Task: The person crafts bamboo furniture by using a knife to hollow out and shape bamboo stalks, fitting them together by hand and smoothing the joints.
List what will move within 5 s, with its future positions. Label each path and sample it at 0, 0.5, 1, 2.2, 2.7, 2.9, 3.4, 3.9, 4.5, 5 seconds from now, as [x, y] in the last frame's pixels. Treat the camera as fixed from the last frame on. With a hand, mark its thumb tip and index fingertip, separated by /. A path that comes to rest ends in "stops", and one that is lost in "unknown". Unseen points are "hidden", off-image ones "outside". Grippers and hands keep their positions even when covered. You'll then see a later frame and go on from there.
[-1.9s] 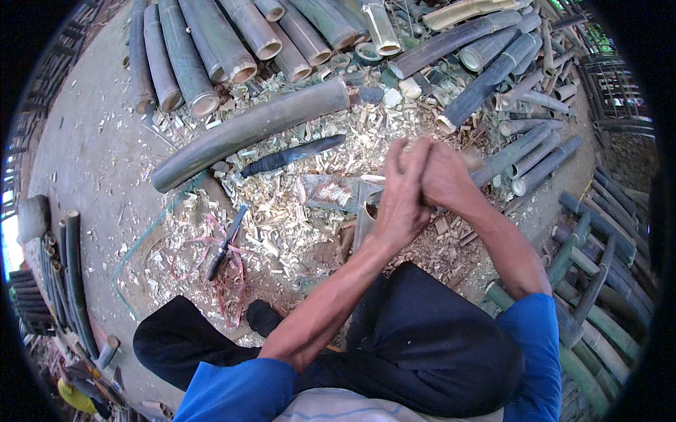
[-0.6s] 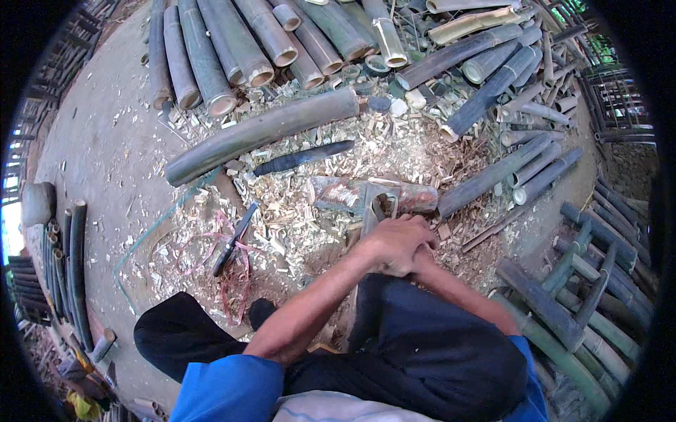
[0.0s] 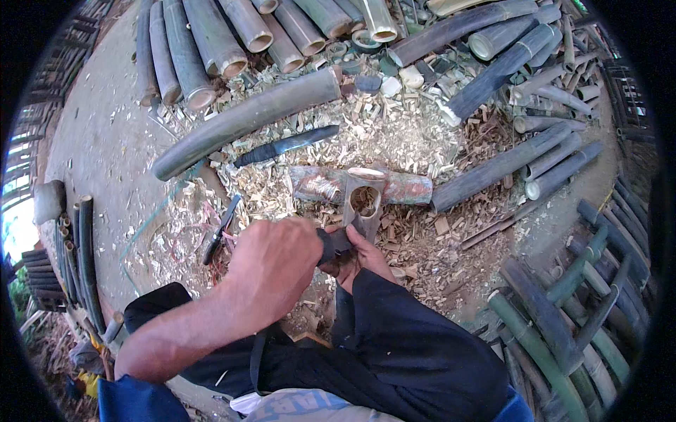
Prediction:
curved carving knife with black-wrapped handle: [336, 244] [361, 267] [325, 242] hidden [375, 224] [364, 223] [350, 217] [454, 300] [437, 264] [432, 273]
metal chisel with dark handle: [221, 229] [221, 229] [221, 229] [221, 229] [221, 229] [221, 229] [221, 229] [221, 229] [226, 217] [156, 196]
left hand: [293, 260]/[287, 251] [350, 302]/[328, 285] [310, 276]/[295, 259] [410, 199]/[417, 134] [425, 251]/[450, 184] [406, 268]/[449, 220] [384, 273]/[423, 247] [233, 148]/[231, 119] [212, 224]/[200, 221] [151, 182]/[149, 177]
right hand: [353, 228]/[329, 233] [366, 230]/[356, 245] [338, 218]/[332, 227] [400, 177]/[399, 159] [423, 246]/[411, 224] [397, 256]/[393, 231] [374, 252]/[379, 233] [464, 274]/[467, 260] [426, 271]/[444, 256] [389, 326]/[408, 310]

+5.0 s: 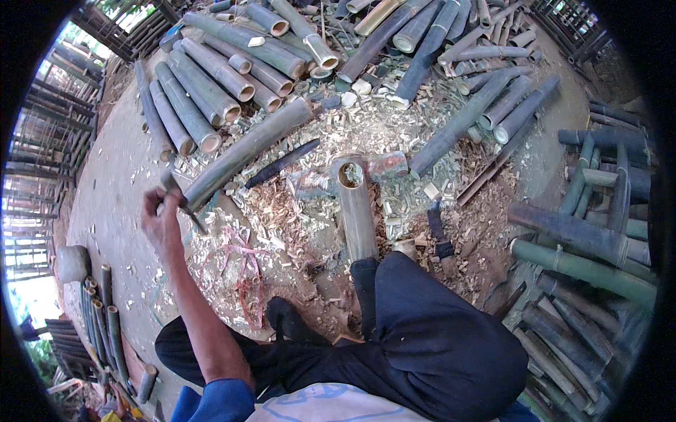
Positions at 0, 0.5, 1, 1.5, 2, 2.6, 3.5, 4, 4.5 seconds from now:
metal chisel with dark handle: [182, 200] [397, 184] [388, 191] [378, 185] [381, 139] [379, 147] [305, 166] [308, 174] [311, 181]
short pale green bamboo mallet: hidden [427, 269] [478, 249] [480, 198] [453, 206] [457, 162] [308, 132] [262, 151] [265, 149]
left hand: [177, 193]/[174, 192] [412, 192]/[411, 177] [406, 197]/[402, 191] [395, 190]/[395, 178] [416, 140]/[397, 148] [414, 153]/[390, 160] [285, 146]/[292, 146] [308, 146]/[304, 138] [318, 162]/[323, 165]
right hand: [420, 308]/[434, 287] [426, 319]/[439, 297] [467, 282]/[476, 261] [454, 243]/[484, 207] [436, 243]/[458, 211] [448, 203]/[470, 163] [391, 182]/[380, 107] [346, 164]/[284, 110] [371, 179]/[324, 110]

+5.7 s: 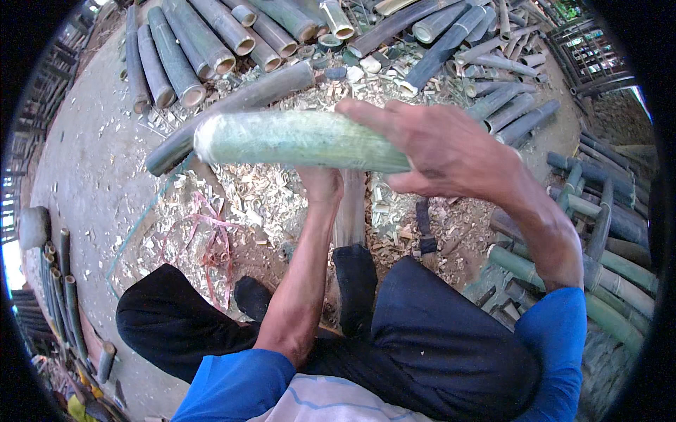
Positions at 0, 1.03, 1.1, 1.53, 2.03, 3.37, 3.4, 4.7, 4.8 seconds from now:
short pale green bamboo mallet: [333, 142] [470, 225] [469, 218] [464, 239] stops
long dark gray-green bamboo pole: [486, 108] [486, 108] [486, 108] [503, 137] [461, 155] [244, 70] [243, 72] [237, 105] [233, 104]
long machete with black handle: [407, 278] [407, 278] [407, 278] hidden hidden [393, 175] [392, 176] [412, 149] [419, 147]
left hand: [323, 138]/[317, 130] [243, 209]/[240, 209] [242, 203]/[237, 199] [271, 152]/[270, 144] [394, 76]/[395, 85] [257, 33]/[241, 36] [253, 34]/[239, 38] [218, 77]/[219, 76] [217, 79]/[220, 77]
right hand: [396, 170]/[341, 90] [465, 224]/[488, 219] [465, 207]/[484, 202] [423, 130]/[427, 138] [416, 262]/[443, 235] [394, 211]/[405, 202] [395, 210]/[406, 202] [419, 194]/[429, 191] [416, 194]/[428, 190]

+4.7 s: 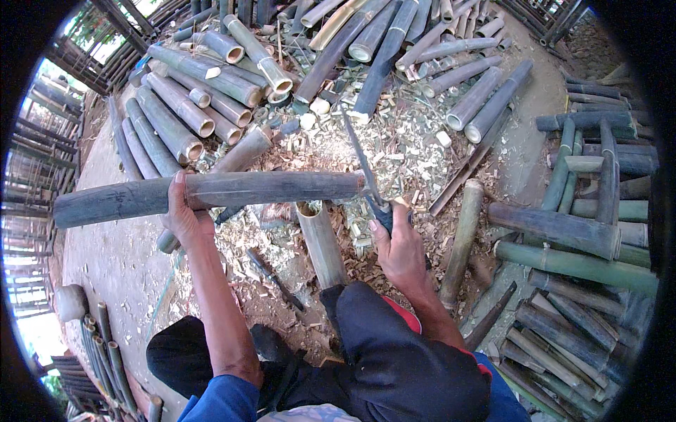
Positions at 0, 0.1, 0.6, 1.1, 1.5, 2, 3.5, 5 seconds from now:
long dark gray-green bamboo pole: [201, 191] [198, 192] [196, 191] [191, 196] [190, 195] [186, 200] stops
long machete with black handle: [369, 177] [375, 173] [378, 172] [368, 169] [370, 183] [368, 189] [374, 172] [370, 193]
left hand: [175, 177]/[179, 173] [175, 179]/[180, 174] [177, 184]/[173, 169] [168, 180]/[171, 175] [170, 190]/[160, 177] [159, 180]/[156, 183] [180, 201]/[153, 181] [160, 185]/[159, 179]

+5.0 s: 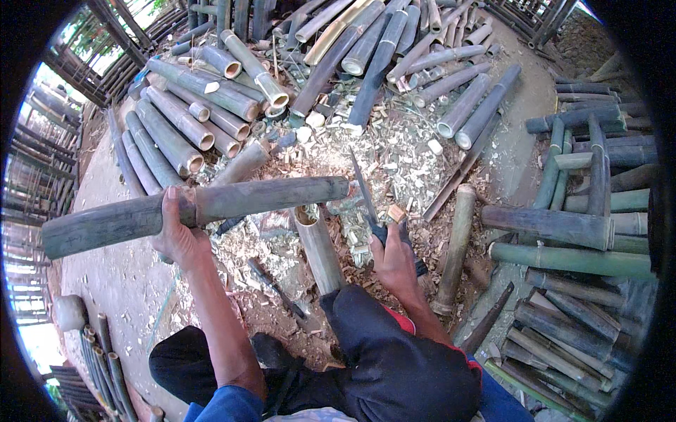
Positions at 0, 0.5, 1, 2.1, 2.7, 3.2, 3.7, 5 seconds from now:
long dark gray-green bamboo pole: [193, 207] [193, 200] [195, 206] [192, 216] [195, 224] [193, 222] [194, 219] [297, 81]
long machete with black handle: [368, 202] [365, 204] [364, 211] [368, 192] [375, 190] [379, 185] [374, 188] hidden
left hand: [168, 193]/[166, 187] [176, 187]/[166, 175] [160, 193]/[155, 191] [162, 217]/[148, 199] [157, 218]/[154, 214] [162, 225]/[148, 208] [168, 236]/[149, 202] [340, 118]/[273, 45]
right hand: [373, 238]/[386, 232] [374, 234]/[387, 226] [369, 237]/[383, 230] [372, 239]/[384, 226] [375, 241]/[389, 226] [380, 241]/[394, 225] [375, 237]/[389, 229] [316, 225]/[316, 182]

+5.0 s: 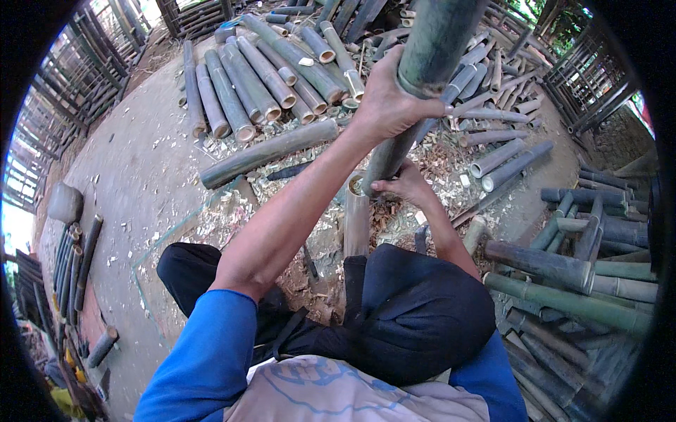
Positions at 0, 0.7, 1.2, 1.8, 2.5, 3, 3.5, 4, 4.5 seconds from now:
curved carving knife with black-wrapped handle: [420, 241] [420, 241] [420, 241] [425, 246] [372, 185] [367, 180] [361, 175] [359, 188] [356, 187]
long dark gray-green bamboo pole: [419, 84] [414, 106] [410, 109] [297, 151] [275, 185] stops
left hand: [449, 111]/[427, 61] [428, 140]/[425, 98] [429, 141]/[425, 98] [293, 171]/[285, 143] [401, 220]/[423, 194] [388, 170]/[387, 135] [411, 194]/[396, 148] [399, 216]/[411, 180] [390, 216]/[406, 174]
right hand: [372, 190]/[378, 163] [369, 192]/[371, 171] [425, 211]/[429, 206] [421, 265]/[430, 257] [399, 214]/[402, 208] [392, 172]/[393, 168] [407, 198]/[402, 189] [393, 220]/[390, 211] [386, 228]/[380, 218]

